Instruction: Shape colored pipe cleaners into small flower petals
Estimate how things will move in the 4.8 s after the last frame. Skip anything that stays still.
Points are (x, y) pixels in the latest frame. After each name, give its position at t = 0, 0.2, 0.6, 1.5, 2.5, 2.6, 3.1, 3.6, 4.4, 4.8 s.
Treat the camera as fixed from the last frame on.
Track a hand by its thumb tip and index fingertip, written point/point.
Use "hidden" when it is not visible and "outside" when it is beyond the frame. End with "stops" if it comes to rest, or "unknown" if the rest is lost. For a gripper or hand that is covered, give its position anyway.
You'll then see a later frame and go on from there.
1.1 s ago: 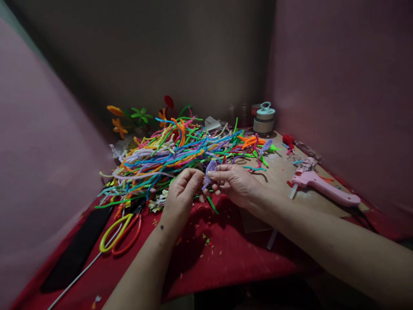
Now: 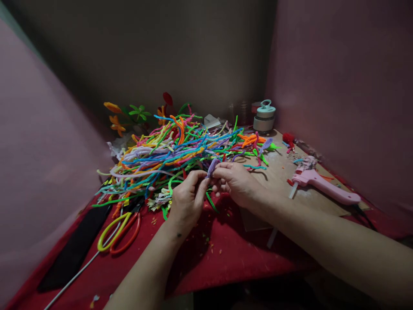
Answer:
small lavender pipe cleaner petal: (212, 169) (213, 171) (211, 171) (210, 173) (206, 169) (206, 169) (205, 169) (203, 179) (201, 178) (206, 190)
right hand: (212, 178)/(212, 177) (212, 178)/(212, 179) (213, 178)/(215, 180) (214, 182)/(213, 186) (206, 179)/(212, 184) (206, 178)/(212, 184) (205, 180)/(211, 182) (208, 196)/(210, 197) (206, 194)/(212, 196) (205, 197)/(213, 198)

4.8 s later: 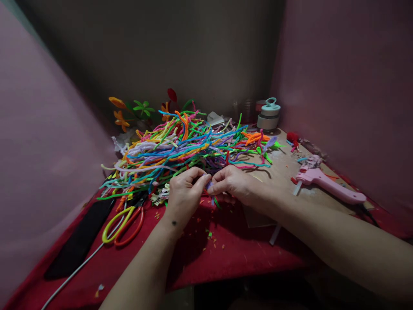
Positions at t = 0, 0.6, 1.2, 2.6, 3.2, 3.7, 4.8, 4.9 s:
small lavender pipe cleaner petal: (210, 185) (213, 164) (207, 170) (207, 183) (213, 167) stops
left hand: (210, 176)/(209, 182) (219, 183)/(215, 186) (206, 172)/(208, 169) (207, 172)/(200, 182) (214, 179)/(214, 184) stops
right hand: (209, 192)/(217, 194) (209, 173)/(220, 178) (207, 180)/(219, 185) (208, 191)/(217, 194) (210, 172)/(220, 178) (211, 169)/(220, 178) (212, 167)/(216, 175) (211, 167)/(215, 176)

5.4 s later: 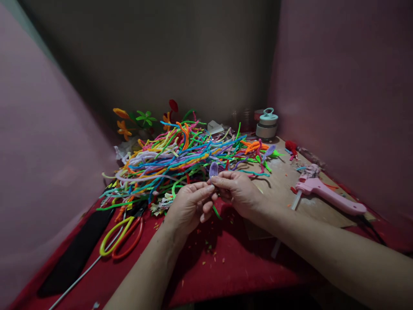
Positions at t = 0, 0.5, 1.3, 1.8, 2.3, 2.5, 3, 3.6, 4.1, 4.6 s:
small lavender pipe cleaner petal: (214, 172) (214, 172) (217, 173) (216, 174) (216, 172) (215, 173) (215, 174) (207, 182) (203, 190) (207, 186)
left hand: (214, 188)/(215, 194) (212, 188)/(213, 189) (215, 187)/(214, 191) (215, 188)/(213, 190) (214, 190)/(213, 189) (213, 187)/(212, 190) (215, 190)/(212, 190) (203, 183)/(204, 175) (207, 187)/(206, 193) (205, 183)/(205, 182)
right hand: (210, 179)/(219, 187) (211, 179)/(216, 186) (212, 178)/(217, 186) (212, 179)/(213, 185) (212, 178)/(215, 185) (212, 179)/(214, 185) (210, 180)/(213, 186) (203, 193)/(210, 200) (202, 203)/(214, 207) (206, 196)/(220, 198)

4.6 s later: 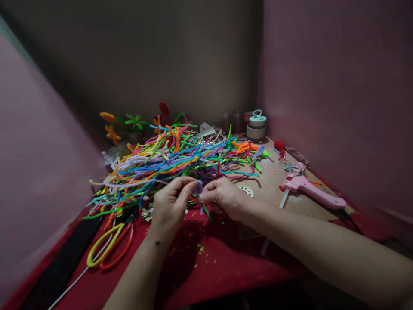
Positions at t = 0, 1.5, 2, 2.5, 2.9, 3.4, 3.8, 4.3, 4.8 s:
small lavender pipe cleaner petal: (199, 189) (199, 183) (255, 152) (252, 156) stops
left hand: (195, 186)/(196, 185) (199, 185)/(198, 190) (255, 149)/(256, 153) (254, 151)/(251, 152) (139, 167)/(140, 164) (146, 175)/(149, 164) (140, 172)/(145, 165) (148, 176)/(152, 175) (153, 179)/(156, 179)
right hand: (196, 199)/(211, 200) (194, 195)/(206, 199) (195, 219)/(194, 220) (201, 206)/(197, 211) (198, 210)/(195, 217) (195, 211)/(195, 219) (195, 209)/(196, 218) (191, 202)/(193, 210) (177, 159)/(178, 159)

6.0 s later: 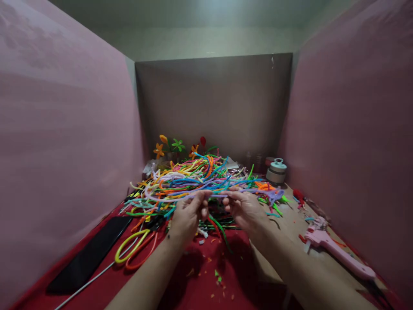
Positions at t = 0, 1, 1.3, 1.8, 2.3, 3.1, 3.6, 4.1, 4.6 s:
long lavender pipe cleaner: (217, 195) (211, 194) (212, 195) (214, 195) (216, 203) (205, 220) (201, 219) (203, 222) (209, 194)
left hand: (208, 192)/(214, 194) (171, 180)/(180, 175) (166, 177)/(178, 172) (191, 182)/(201, 181) (211, 193)/(212, 198) (196, 185)/(197, 191) (197, 186)/(197, 192) (191, 183)/(192, 190) (219, 205)/(219, 202)
right hand: (227, 191)/(232, 188) (253, 172)/(254, 174) (254, 172)/(252, 174) (235, 184)/(227, 193) (211, 211)/(215, 218) (208, 222)/(206, 236) (207, 222)/(208, 242) (203, 229)/(205, 240) (216, 214)/(214, 224)

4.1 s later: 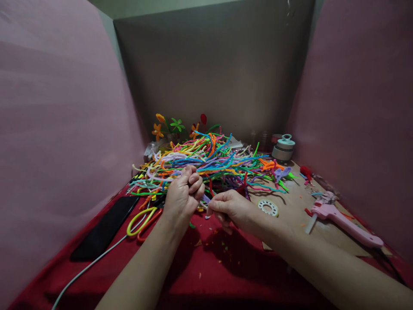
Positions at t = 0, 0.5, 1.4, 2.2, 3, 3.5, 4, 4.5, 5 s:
long lavender pipe cleaner: (206, 200) (211, 172) (212, 183) (210, 173) (212, 176) (215, 181) (216, 180) (224, 184) (218, 187)
left hand: (190, 162)/(192, 169) (222, 183)/(222, 180) (212, 174)/(210, 177) (220, 182)/(219, 187) (223, 182)/(218, 187) (223, 184)/(217, 187) (224, 184)/(220, 190) (224, 190)/(228, 189) (221, 197)/(220, 202)
right hand: (207, 206)/(209, 217) (219, 192)/(217, 201) (218, 199)/(221, 206) (222, 196)/(220, 200) (220, 196)/(225, 202) (221, 197)/(223, 201) (222, 193)/(223, 198) (224, 193)/(228, 195) (226, 197)/(223, 203)

